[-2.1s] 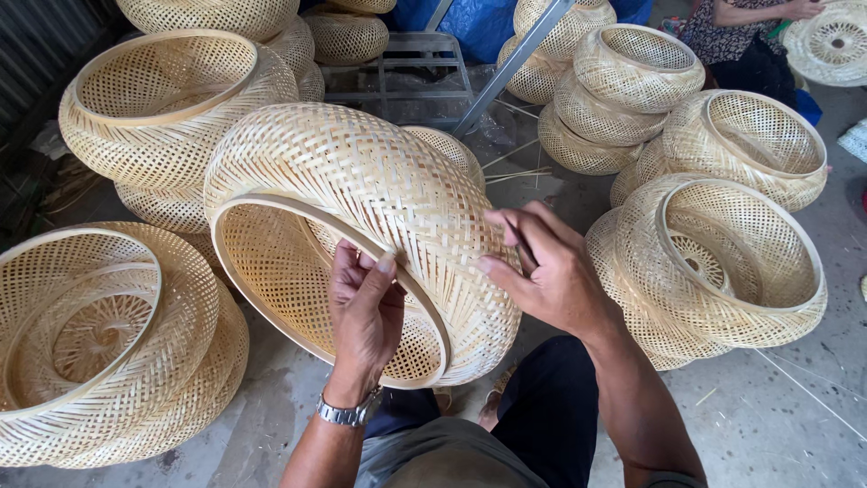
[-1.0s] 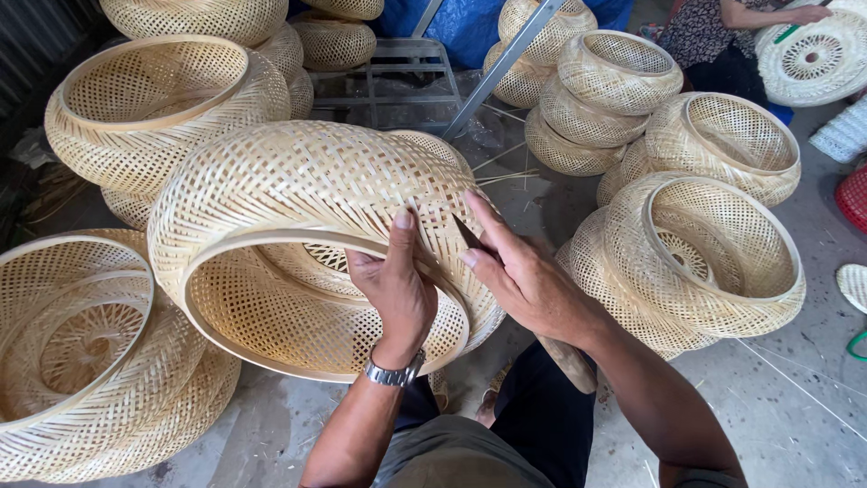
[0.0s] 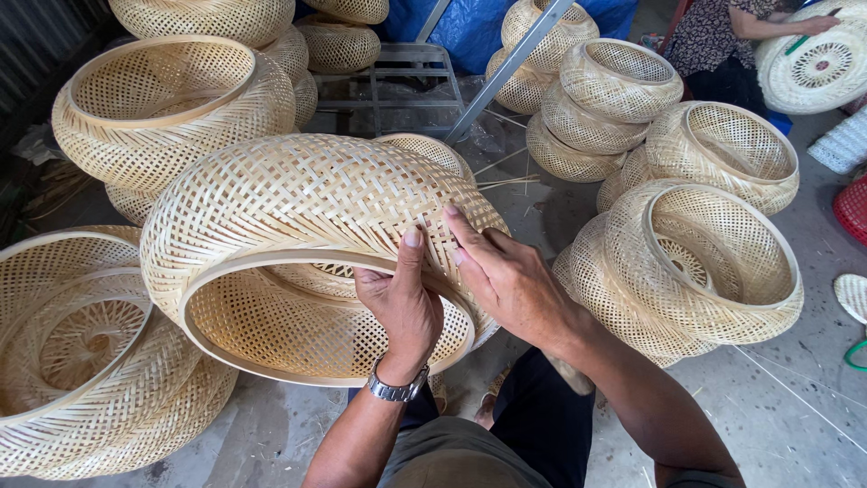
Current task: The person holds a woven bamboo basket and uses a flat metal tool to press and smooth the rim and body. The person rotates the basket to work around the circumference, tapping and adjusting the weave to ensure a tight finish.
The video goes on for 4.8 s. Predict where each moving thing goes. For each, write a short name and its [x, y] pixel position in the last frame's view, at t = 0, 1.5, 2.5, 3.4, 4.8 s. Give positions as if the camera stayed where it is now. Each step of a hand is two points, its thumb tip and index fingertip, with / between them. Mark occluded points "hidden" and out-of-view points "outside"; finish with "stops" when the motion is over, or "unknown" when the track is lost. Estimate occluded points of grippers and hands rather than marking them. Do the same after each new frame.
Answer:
round woven bamboo basket: [322, 258] [327, 261] [338, 266] [335, 255] [347, 255]
flat metal knife with wooden handle: [536, 325] hidden hidden [537, 315] [555, 269]
left hand: [412, 237]/[393, 220] [356, 246]/[345, 229] [346, 249]/[338, 233] [388, 235]/[370, 211] [301, 238]/[346, 239]
right hand: [458, 259]/[451, 201] [460, 271]/[426, 223] [509, 201]/[503, 171] [456, 266]/[449, 197] [476, 216]/[478, 214]

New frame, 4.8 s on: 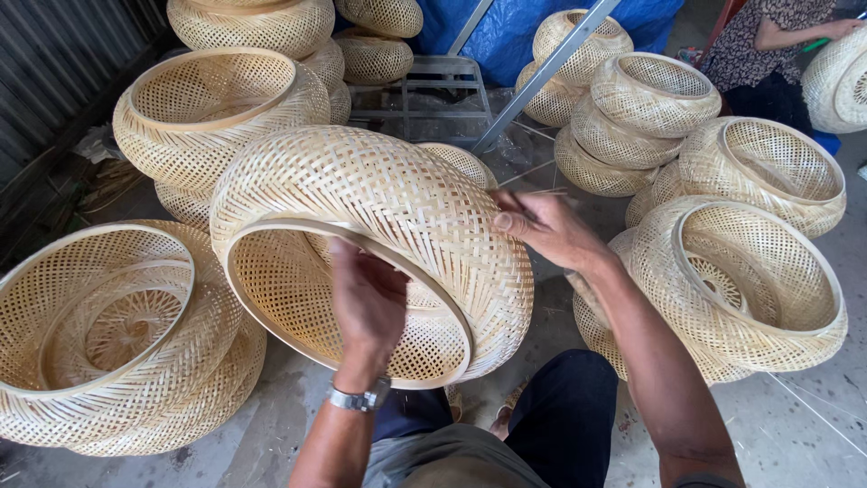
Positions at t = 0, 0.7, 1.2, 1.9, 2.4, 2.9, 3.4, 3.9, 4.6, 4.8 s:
round woven bamboo basket: [371, 255] [391, 207] [411, 188] [418, 199] [396, 213] [389, 216] [386, 221] [394, 235] [405, 238] [403, 239]
flat metal knife with wooden handle: [576, 278] [536, 327] [524, 389] [553, 348] [529, 308] [514, 304] [543, 267] [548, 274] [577, 288] [575, 286]
left hand: [330, 235]/[372, 238] [366, 137]/[384, 123] [376, 144]/[391, 135] [381, 194]/[396, 185] [401, 241]/[403, 216] [398, 246]/[405, 225] [404, 261]/[408, 236] [326, 230]/[357, 209] [391, 233]/[396, 218] [391, 233]/[399, 222]
right hand: [499, 222]/[501, 220] [488, 275]/[508, 232] [521, 317]/[510, 308] [532, 299]/[524, 291] [505, 299]/[518, 246] [489, 295]/[501, 239] [521, 258]/[540, 212] [505, 307]/[522, 232] [507, 283]/[512, 255] [504, 290]/[511, 257]

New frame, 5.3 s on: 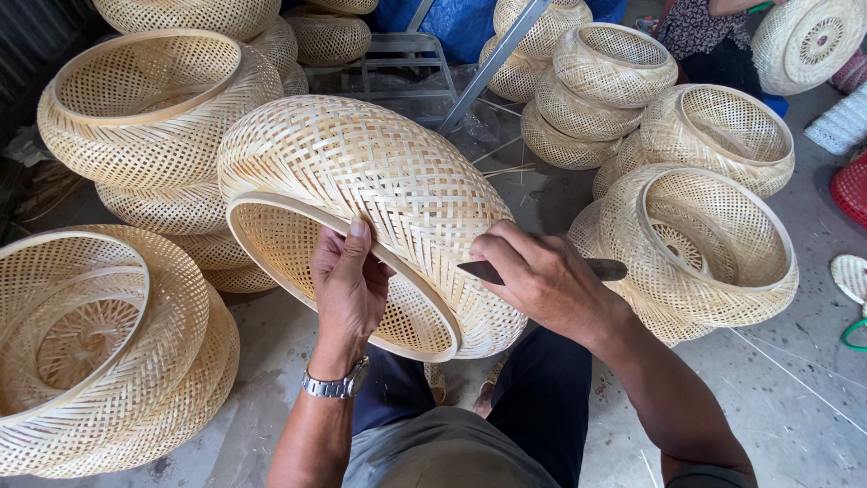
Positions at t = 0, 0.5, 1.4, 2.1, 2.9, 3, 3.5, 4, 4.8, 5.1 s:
round woven bamboo basket: [373, 226] [369, 228] [388, 233] [386, 237] [401, 235] [401, 235] [400, 236] [406, 238] [340, 223] [348, 207]
flat metal knife with wooden handle: [542, 271] [543, 248] [552, 244] [551, 249] [571, 275] [571, 275] [568, 278] [571, 279] [513, 268] [517, 283]
left hand: [356, 222]/[364, 220] [340, 224]/[350, 216] [367, 233]/[374, 200] [404, 232]/[404, 215] [396, 242]/[415, 220] [397, 245]/[412, 223] [407, 251]/[419, 229] [272, 214]/[334, 194] [268, 188]/[270, 164] [285, 158]/[287, 134]
right hand: [475, 281]/[481, 250] [499, 249]/[507, 211] [501, 287]/[525, 193] [499, 294]/[522, 202] [510, 293]/[539, 209] [510, 293]/[538, 209] [508, 297]/[536, 212] [509, 300]/[539, 216] [514, 271]/[506, 239] [517, 253]/[507, 227]

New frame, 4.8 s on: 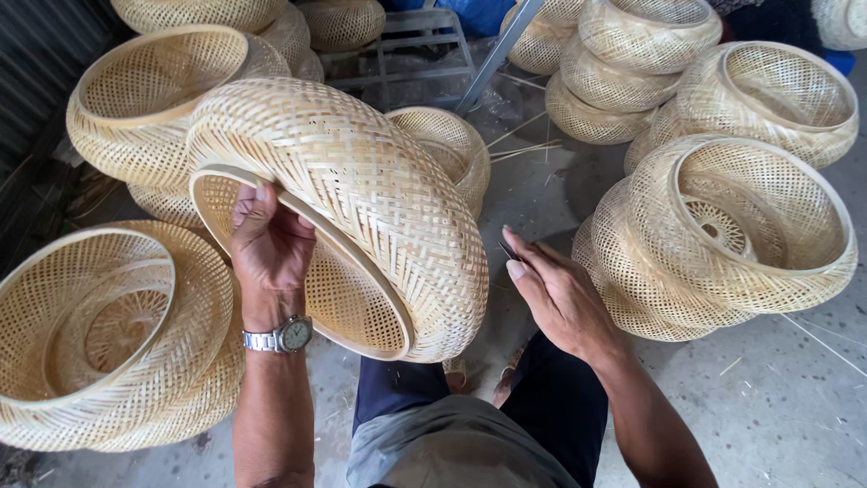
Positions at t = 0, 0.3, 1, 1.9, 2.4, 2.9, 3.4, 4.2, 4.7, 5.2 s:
round woven bamboo basket: [339, 220] [345, 204] [304, 221] [292, 232] [291, 234] [305, 231] [332, 219] [353, 218] [384, 227] [429, 233]
flat metal knife with wooden handle: [518, 262] [519, 278] [525, 327] [493, 328] [514, 345] [527, 356] [534, 343] [481, 236] hidden hidden
left hand: [264, 188]/[265, 164] [278, 157]/[278, 133] [242, 266]/[230, 239] [243, 296]/[225, 265] [251, 295]/[232, 267] [301, 279]/[282, 263] [357, 261]/[344, 241] [411, 259]/[403, 241] [453, 281]/[448, 263] [504, 309]/[504, 289]
right hand: [517, 265]/[510, 231] [521, 246]/[511, 218] [468, 295]/[462, 231] [417, 294]/[410, 226] [442, 274]/[428, 233] [530, 283]/[511, 280] [529, 290]/[513, 278] [434, 230]/[436, 193] [457, 215]/[477, 130] [488, 261]/[515, 158]

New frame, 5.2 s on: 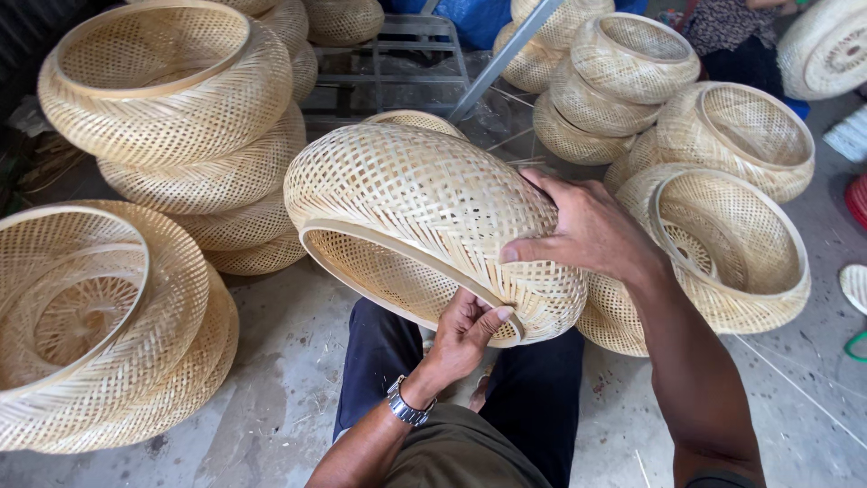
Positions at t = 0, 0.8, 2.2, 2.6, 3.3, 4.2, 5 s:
round woven bamboo basket: [436, 233] [467, 251] [382, 214] [362, 218] [334, 230] stops
flat metal knife with wooden handle: hidden hidden [562, 313] [517, 279] [488, 284] [556, 275] [578, 257]
left hand: [504, 313]/[504, 294] [401, 272]/[434, 256] [405, 187]/[400, 159] [401, 216]/[394, 191] [384, 237]/[373, 204] [337, 225]/[325, 194] [358, 220]/[352, 191]
right hand: [500, 265]/[528, 165] [564, 296]/[589, 213] [525, 293]/[530, 263] [470, 278]/[481, 246] [447, 275]/[462, 254] [488, 272]/[485, 210] [471, 270]/[447, 208]

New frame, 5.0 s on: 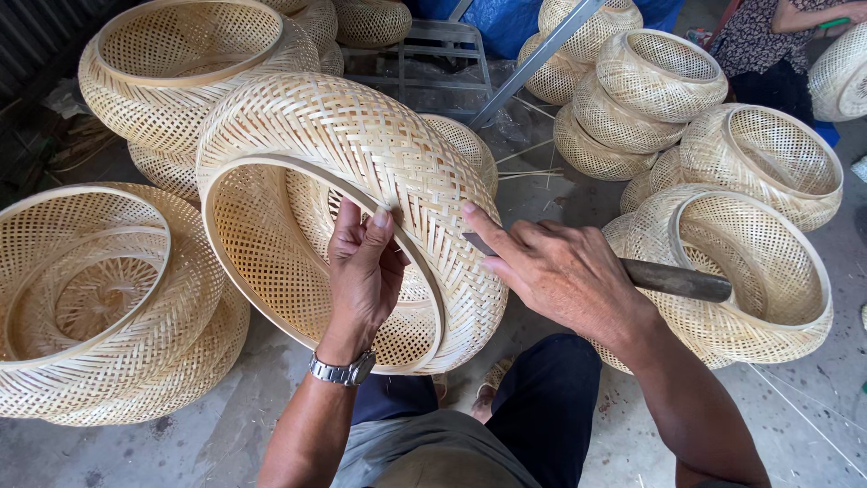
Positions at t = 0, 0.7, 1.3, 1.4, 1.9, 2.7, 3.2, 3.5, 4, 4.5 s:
round woven bamboo basket: [351, 224] [347, 223] [345, 224] [345, 224] [345, 223] [346, 223] [345, 225] [347, 224] [333, 221] [332, 223]
flat metal knife with wooden handle: [596, 267] [604, 280] [583, 270] [583, 269] [584, 270] [575, 267] [566, 273] [525, 337] [570, 267] [546, 270]
right hand: [488, 273]/[470, 210] [488, 276]/[461, 214] [488, 263]/[473, 207] [486, 266]/[470, 207] [485, 265]/[462, 211] [478, 265]/[459, 204] [477, 267]/[450, 232] [429, 365]/[404, 351] [484, 262]/[472, 195] [470, 257]/[449, 215]

